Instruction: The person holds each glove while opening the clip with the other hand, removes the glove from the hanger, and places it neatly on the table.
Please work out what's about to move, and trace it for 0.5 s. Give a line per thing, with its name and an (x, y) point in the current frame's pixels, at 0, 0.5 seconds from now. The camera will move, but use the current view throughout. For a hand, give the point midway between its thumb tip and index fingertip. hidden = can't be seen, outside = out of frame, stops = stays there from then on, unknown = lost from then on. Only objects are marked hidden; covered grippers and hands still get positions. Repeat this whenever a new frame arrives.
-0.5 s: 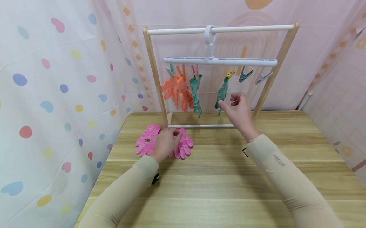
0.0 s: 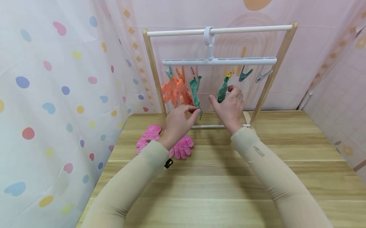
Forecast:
left hand: (190, 111) (199, 98)

